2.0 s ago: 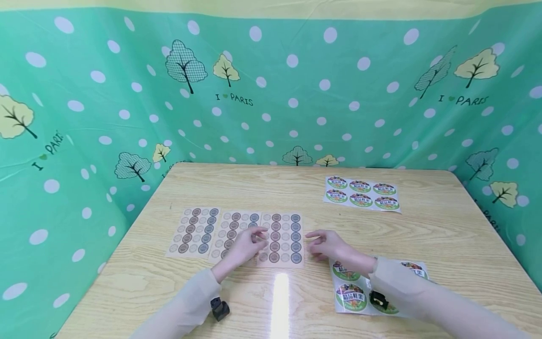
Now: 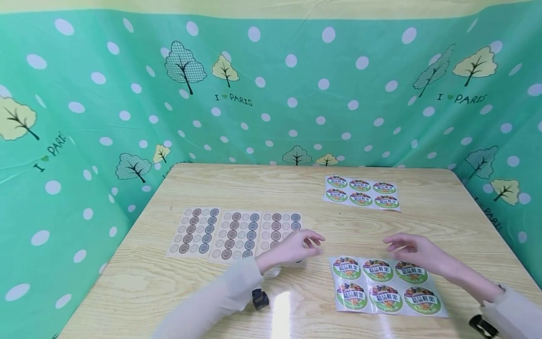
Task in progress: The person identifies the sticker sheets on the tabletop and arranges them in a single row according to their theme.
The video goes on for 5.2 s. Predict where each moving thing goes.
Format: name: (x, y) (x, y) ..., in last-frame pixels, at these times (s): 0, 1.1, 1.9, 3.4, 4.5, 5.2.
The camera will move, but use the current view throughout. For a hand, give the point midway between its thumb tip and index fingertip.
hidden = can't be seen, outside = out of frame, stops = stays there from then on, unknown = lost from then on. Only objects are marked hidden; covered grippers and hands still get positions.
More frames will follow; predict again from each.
white sheet of oval fruit stickers: (382, 284) (382, 284) (383, 284) (383, 284) (382, 283) (376, 273)
left hand: (321, 249) (338, 261) (340, 264) (340, 266) (340, 262) (334, 253)
right hand: (387, 250) (414, 265) (415, 273) (414, 275) (419, 266) (413, 255)

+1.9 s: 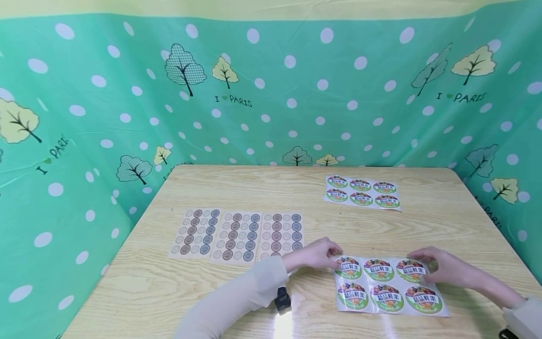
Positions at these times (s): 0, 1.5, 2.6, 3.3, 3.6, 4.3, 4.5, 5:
white sheet of oval fruit stickers: (384, 283) (384, 284) (382, 282) (377, 272) (372, 266) (366, 256) (364, 253) (359, 248)
left hand: (340, 263) (340, 265) (341, 261) (334, 252) (330, 247) (325, 237) (323, 235) (319, 231)
right hand: (415, 272) (415, 274) (419, 265) (413, 254) (408, 249) (401, 240) (398, 238) (393, 233)

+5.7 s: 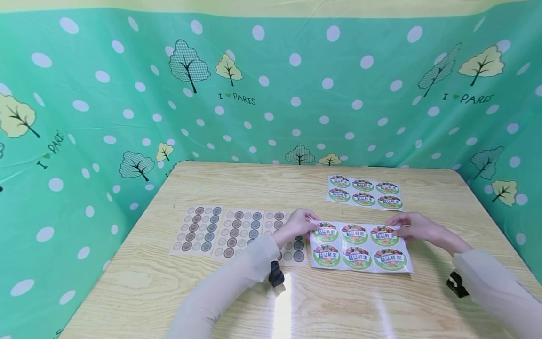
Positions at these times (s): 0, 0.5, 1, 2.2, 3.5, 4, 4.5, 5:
left hand: (318, 227) (316, 228) (314, 228) (314, 228) (311, 225) (314, 216) (321, 205) (325, 197)
right hand: (390, 232) (387, 232) (385, 233) (384, 233) (386, 231) (392, 219) (394, 207) (396, 197)

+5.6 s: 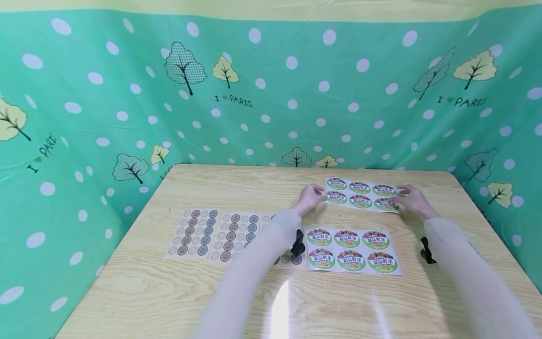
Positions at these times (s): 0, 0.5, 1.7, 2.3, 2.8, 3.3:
left hand: (323, 195) (324, 194) (326, 198) (327, 202) (329, 200) (333, 200)
right hand: (393, 193) (394, 191) (392, 195) (392, 196) (397, 194) (404, 197)

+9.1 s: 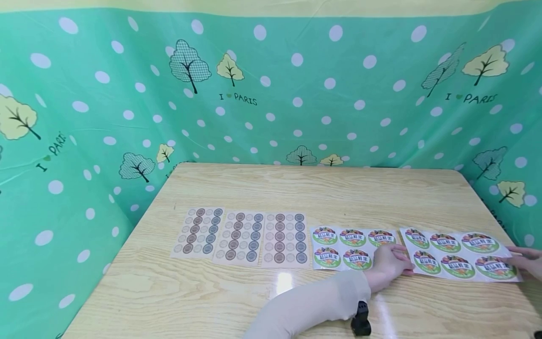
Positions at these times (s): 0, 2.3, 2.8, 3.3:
left hand: (413, 261) (391, 247) (367, 238) (338, 227)

